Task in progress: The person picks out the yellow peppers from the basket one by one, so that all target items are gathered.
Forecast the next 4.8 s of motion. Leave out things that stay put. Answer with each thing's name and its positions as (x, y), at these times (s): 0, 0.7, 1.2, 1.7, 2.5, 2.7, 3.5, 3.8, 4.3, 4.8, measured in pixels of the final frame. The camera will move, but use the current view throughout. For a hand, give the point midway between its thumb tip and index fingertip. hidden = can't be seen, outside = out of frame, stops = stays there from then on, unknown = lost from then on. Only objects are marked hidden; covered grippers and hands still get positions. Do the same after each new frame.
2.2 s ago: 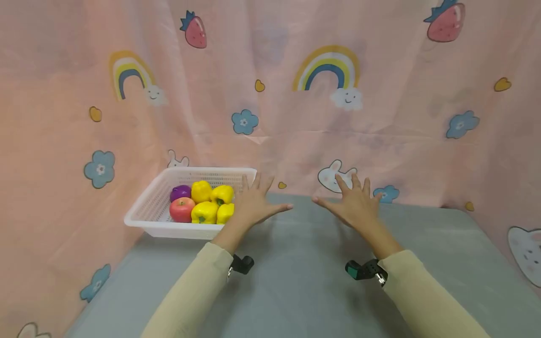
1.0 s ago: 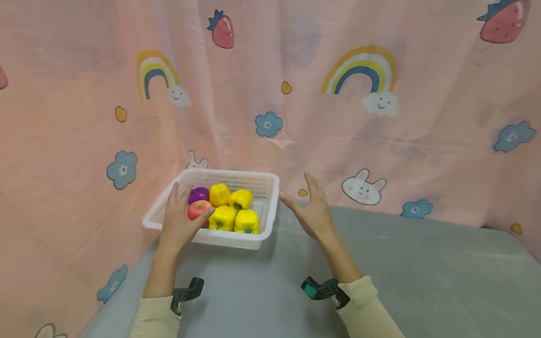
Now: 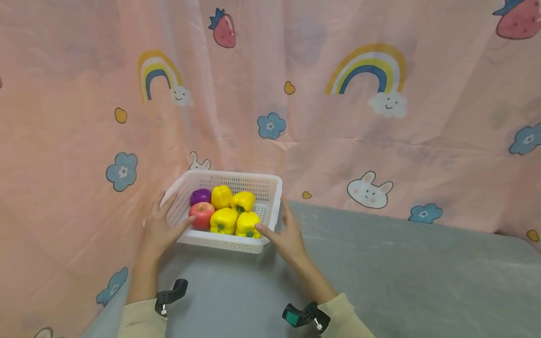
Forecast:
white plastic basket: (218, 210) (219, 209) (217, 210) (223, 210) (264, 201) (278, 203) (327, 216) (333, 221) (336, 224) (336, 224)
yellow bell pepper: (248, 225) (248, 225) (249, 226) (256, 227) (298, 222) (313, 226) (362, 239) (368, 242) (370, 246) (371, 246)
yellow bell pepper: (224, 222) (224, 222) (224, 223) (231, 224) (269, 216) (283, 219) (329, 231) (334, 235) stops
left hand: (195, 204) (175, 207) (172, 209) (177, 209) (214, 203) (228, 205) (272, 218) (278, 221) (280, 224) (281, 200)
right hand: (277, 210) (276, 217) (278, 217) (287, 219) (334, 216) (351, 220) (408, 233) (414, 236) stops

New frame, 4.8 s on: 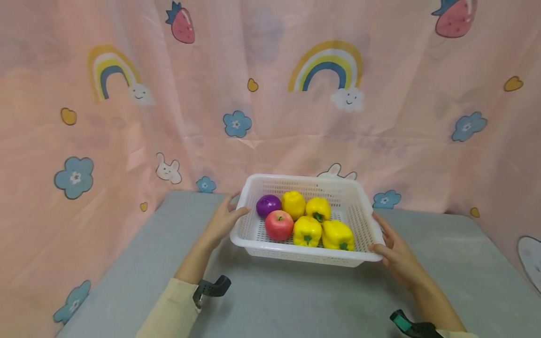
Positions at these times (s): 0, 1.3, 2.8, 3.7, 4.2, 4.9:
right hand: (377, 226) (378, 220) (337, 206) (330, 220) (330, 226) (329, 234)

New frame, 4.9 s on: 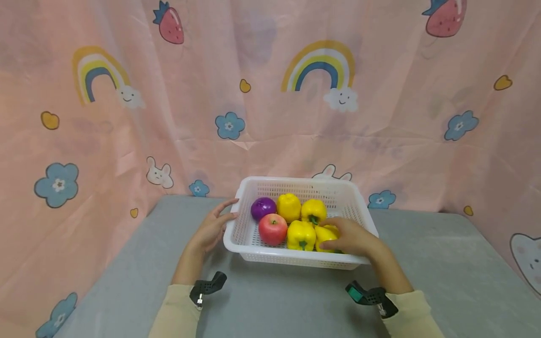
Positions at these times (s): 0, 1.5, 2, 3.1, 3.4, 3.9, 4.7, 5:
yellow bell pepper: (330, 238) (325, 226) (321, 232) (328, 214) (329, 212) (342, 210) (364, 204) (365, 205)
right hand: (326, 237) (328, 213) (320, 228) (331, 208) (335, 203) (350, 201) (371, 193) (373, 194)

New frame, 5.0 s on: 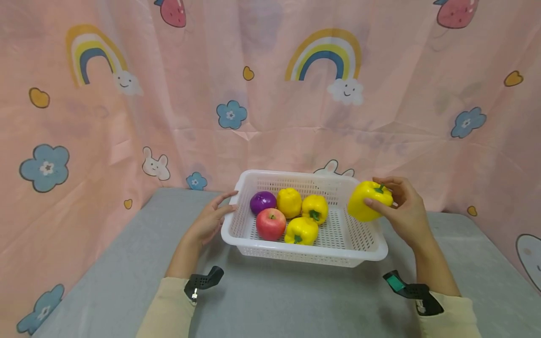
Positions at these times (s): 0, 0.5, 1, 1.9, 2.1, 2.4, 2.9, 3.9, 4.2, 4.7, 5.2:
yellow bell pepper: (369, 201) (380, 199) (382, 196) (392, 195) (391, 198) (390, 201) (391, 205) (389, 210) stops
right hand: (378, 190) (387, 185) (389, 184) (399, 184) (398, 187) (397, 191) (398, 195) (396, 200) stops

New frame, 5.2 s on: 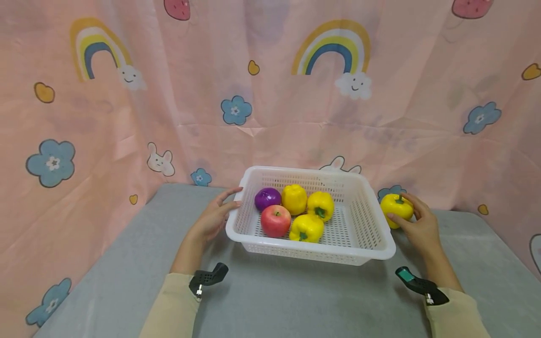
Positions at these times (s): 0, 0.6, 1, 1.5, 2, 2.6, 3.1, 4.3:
right hand: (403, 202) (405, 199) (407, 193) (413, 177) (407, 170) (383, 174) (368, 179) (339, 192)

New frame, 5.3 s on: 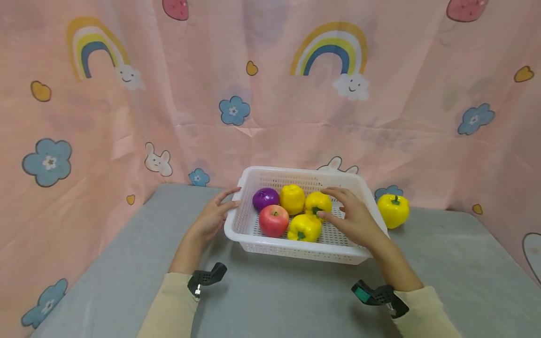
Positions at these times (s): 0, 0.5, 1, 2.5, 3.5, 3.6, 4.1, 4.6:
yellow bell pepper: (304, 228) (304, 228) (304, 228) (305, 225) (311, 223) (312, 221) (312, 214) (316, 206)
right hand: (327, 201) (324, 202) (311, 206) (314, 212) (318, 216) (318, 214) (317, 206) (324, 191)

